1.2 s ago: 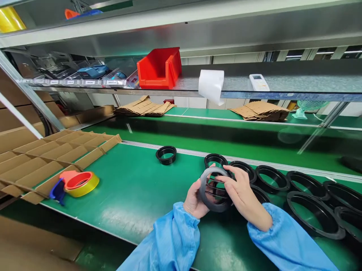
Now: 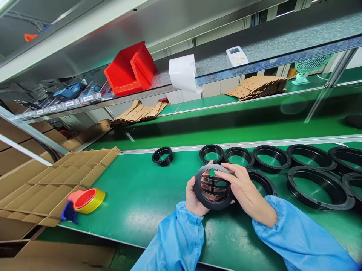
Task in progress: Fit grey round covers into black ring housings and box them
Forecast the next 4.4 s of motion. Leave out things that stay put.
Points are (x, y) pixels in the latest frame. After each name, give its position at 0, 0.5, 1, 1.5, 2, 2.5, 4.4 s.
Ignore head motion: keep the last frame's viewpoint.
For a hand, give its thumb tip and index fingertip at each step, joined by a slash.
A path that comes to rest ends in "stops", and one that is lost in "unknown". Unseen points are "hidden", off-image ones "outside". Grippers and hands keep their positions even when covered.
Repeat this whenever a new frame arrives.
grey round vent cover: (214, 187) (214, 187) (214, 187) (214, 187) (222, 192) (254, 185) hidden
black ring housing: (258, 186) (258, 186) (258, 186) (258, 186) (258, 186) (251, 188) hidden
left hand: (195, 176)/(211, 164) (195, 176)/(211, 163) (196, 176)/(212, 164) (196, 175)/(212, 164) (205, 185)/(226, 183) (231, 184)/(236, 182) unknown
right hand: (231, 186)/(217, 174) (231, 187)/(217, 175) (231, 187)/(217, 175) (233, 187)/(218, 173) (217, 226)/(215, 175) (250, 196)/(251, 167) unknown

